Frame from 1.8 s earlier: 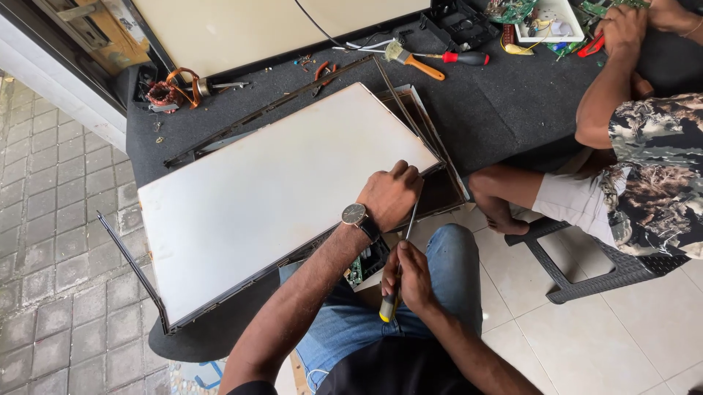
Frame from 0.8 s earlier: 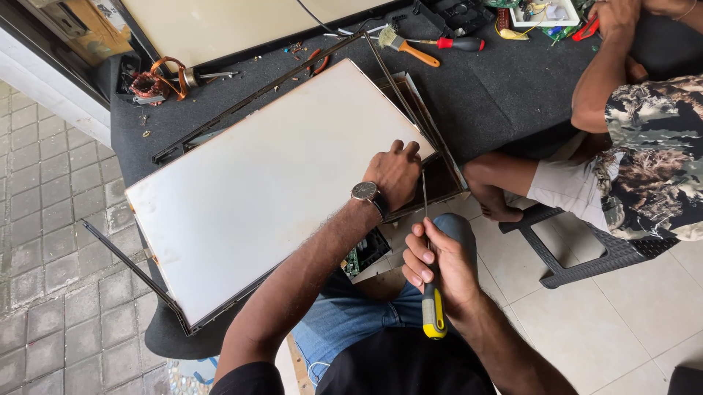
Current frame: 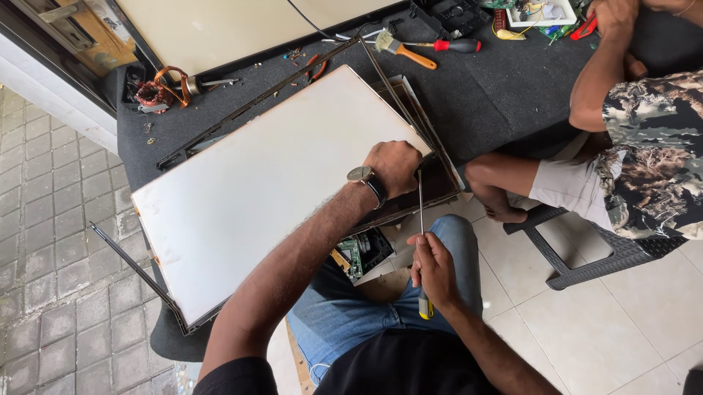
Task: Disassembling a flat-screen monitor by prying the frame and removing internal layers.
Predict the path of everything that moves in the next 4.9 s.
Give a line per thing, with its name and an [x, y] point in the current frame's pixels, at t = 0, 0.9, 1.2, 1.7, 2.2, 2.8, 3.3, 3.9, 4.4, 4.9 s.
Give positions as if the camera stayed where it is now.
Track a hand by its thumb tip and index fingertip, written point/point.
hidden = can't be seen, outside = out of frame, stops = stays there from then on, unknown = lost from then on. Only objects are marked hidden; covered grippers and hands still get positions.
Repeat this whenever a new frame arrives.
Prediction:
yellow and black screwdriver: [423, 246] [420, 245] [421, 249] [429, 233] [420, 208] [424, 200] [420, 196] [417, 202] [446, 152] [457, 151]
white monitor backlight panel: [277, 190] [275, 191] [277, 191] [276, 186] [268, 174] [267, 174] [267, 174] [263, 173] [269, 181] [273, 184]
L-shaped black frame strip: [338, 48] [334, 49] [335, 46] [337, 53] [331, 63] stops
left hand: [405, 175]/[407, 170] [404, 185]/[411, 164] [397, 180]/[408, 154] [396, 158]/[410, 133] [391, 126]/[401, 117] [393, 124]/[401, 117] [392, 122]/[399, 117] [388, 126]/[397, 116] [388, 147]/[401, 130] [391, 176]/[409, 155]
right hand: [422, 239]/[410, 243] [421, 235]/[408, 245] [422, 233]/[409, 247] [427, 224]/[411, 231] [418, 199]/[401, 206] [425, 190]/[405, 195] [423, 187]/[406, 199] [423, 189]/[401, 191] [463, 116]/[433, 126] [433, 138]/[436, 147]

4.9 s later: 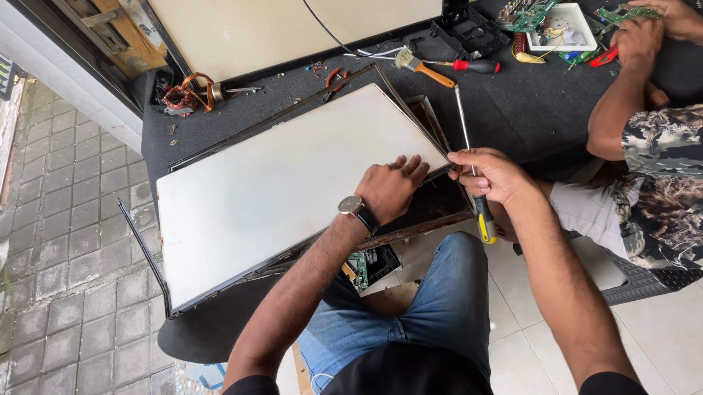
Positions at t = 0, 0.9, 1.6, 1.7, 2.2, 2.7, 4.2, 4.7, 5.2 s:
yellow and black screwdriver: [473, 167] [438, 148] [465, 162] [467, 164] [467, 184] [441, 183] [432, 154] [348, 141] [333, 136]
white monitor backlight panel: [291, 189] [291, 193] [293, 191] [292, 190] [292, 192] [290, 192] [269, 189] [251, 187] [254, 187]
L-shaped black frame strip: [351, 75] [362, 76] [425, 78] [427, 64] [391, 78] [381, 81] [294, 106] stops
left hand: [408, 187]/[426, 168] [406, 211]/[420, 185] [406, 227]/[418, 185] [406, 229]/[418, 185] [408, 232]/[420, 187] [407, 230]/[420, 190] [414, 265]/[420, 246] [380, 230]/[409, 244] [392, 233]/[407, 232]
right hand: [451, 153]/[453, 161] [426, 158]/[437, 161] [447, 167]/[455, 171] [446, 166]/[452, 169] [444, 196]/[453, 202] [437, 200]/[450, 207] [437, 98]/[435, 99] [321, 143]/[339, 137] [304, 145]/[322, 140]

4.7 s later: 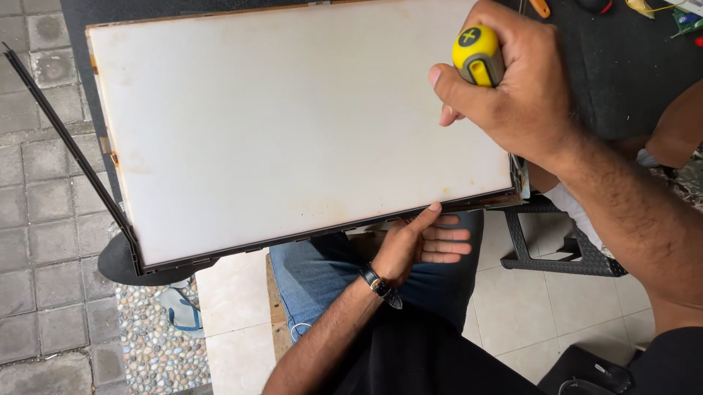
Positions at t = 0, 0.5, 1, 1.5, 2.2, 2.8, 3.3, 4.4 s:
yellow and black screwdriver: [485, 82] [469, 69] [441, 76] [418, 67] [411, 81] [421, 109] [553, 78] [504, 118]
white monitor backlight panel: [302, 123] [299, 117] [293, 114] [288, 114] [293, 110] [311, 110] [316, 114] [328, 113]
left hand: [437, 203]/[460, 222] [443, 205]/[458, 206] [442, 204]/[454, 205] [441, 205]/[454, 203] [440, 206]/[448, 209] [445, 207]/[437, 220] [441, 205]/[443, 216] [445, 204]/[446, 215]
right hand: [429, 69]/[474, 72] [408, 68]/[441, 67] [388, 82]/[419, 77] [366, 65]/[394, 54] [365, 80]/[390, 71] [371, 106]/[393, 99] [517, 61]/[531, 57] [460, 129]/[484, 125]

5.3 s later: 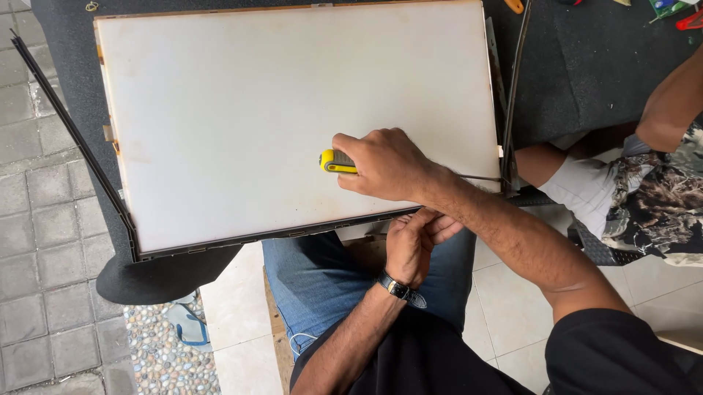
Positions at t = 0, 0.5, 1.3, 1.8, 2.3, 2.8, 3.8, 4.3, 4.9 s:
yellow and black screwdriver: [395, 170] [412, 220] [608, 103] [651, 108] outside [543, 229] [536, 199] [525, 207] [517, 198]
white monitor backlight panel: [303, 116] [310, 117] [315, 118] [314, 116] [322, 117] [325, 118] [329, 121] stops
L-shaped black frame strip: [523, 27] [523, 27] [523, 27] [523, 27] [523, 27] outside outside outside outside
left hand: [436, 205]/[447, 206] [431, 211]/[434, 213] [438, 200]/[452, 204] [441, 202]/[448, 209] [442, 203]/[448, 213] [466, 182]/[489, 197] [479, 179]/[497, 189] [475, 182]/[485, 194] [475, 184]/[481, 195]
right hand: [348, 175]/[342, 154] [365, 243]/[360, 229] [575, 90]/[594, 97] outside outside [515, 170]/[513, 191] [517, 142]/[521, 162] [514, 153]/[514, 167] [513, 156]/[518, 159]

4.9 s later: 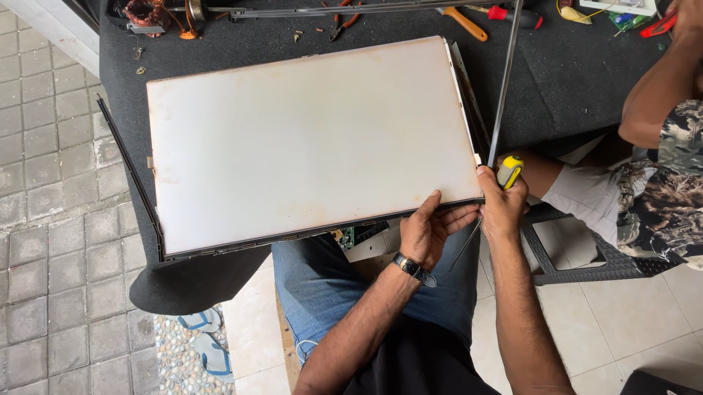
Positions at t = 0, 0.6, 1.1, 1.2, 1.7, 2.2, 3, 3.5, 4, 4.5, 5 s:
yellow and black screwdriver: [490, 203] [501, 199] [490, 205] [493, 210] [537, 84] [488, 86] [492, 100] [556, 201] [503, 114] [428, 120] [524, 103]
L-shaped black frame strip: [489, 2] [554, 21] [529, 13] [485, 6] [471, 45] stops
left hand: [437, 188]/[448, 199] [436, 192]/[448, 200] [443, 196]/[450, 202] [442, 196]/[452, 201] [442, 200]/[446, 200] [441, 200]/[448, 200] [441, 204]/[445, 198] [442, 214]/[438, 213] [440, 214]/[438, 212] [440, 216]/[431, 220] [441, 214]/[434, 218]
right hand: [481, 165]/[486, 167] [486, 172]/[492, 175] [481, 166]/[484, 179] [483, 165]/[490, 178] outside/[577, 4] [494, 17]/[489, 27] [497, 30]/[499, 32] [582, 194]/[569, 173] [525, 70]/[505, 81] [406, 95]/[416, 98] [566, 34]/[531, 49]

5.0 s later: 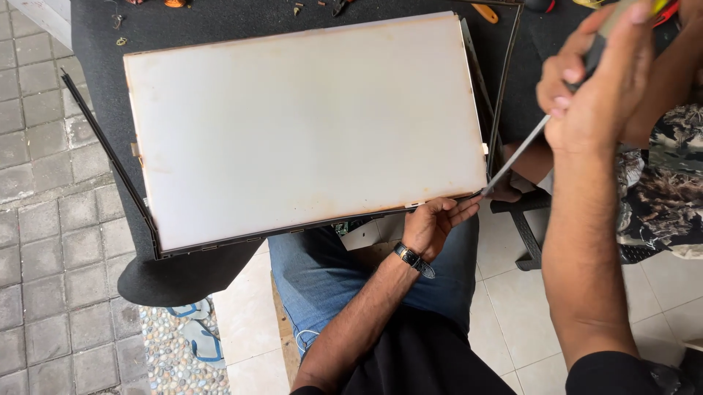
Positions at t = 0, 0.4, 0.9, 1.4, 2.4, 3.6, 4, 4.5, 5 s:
yellow and black screwdriver: [571, 90] [521, 74] [440, 67] [411, 100] [614, 140] [630, 121] [603, 168] [545, 146] [694, 174]
white monitor backlight panel: [308, 129] [308, 127] [307, 129] [306, 131] [309, 129] [311, 128] [286, 127] [290, 123] [288, 131]
L-shaped black frame strip: [516, 7] [516, 7] [516, 7] [516, 7] [581, 26] [521, 30] [548, 114] [507, 97] [625, 124]
left hand: [455, 205]/[448, 210] [454, 204]/[455, 201] [455, 203]/[447, 209] [454, 203]/[446, 210] [451, 202]/[453, 197] [456, 203]/[463, 200] [440, 169]/[443, 170] [440, 167]/[460, 159] [431, 193]/[433, 195]
right hand: [636, 13]/[582, 31] outside/[523, 11] [419, 6]/[411, 41] [368, 55]/[378, 78] outside/[610, 116] outside/[620, 111] [688, 154]/[610, 155] [521, 141]/[540, 123] [660, 156]/[676, 139]

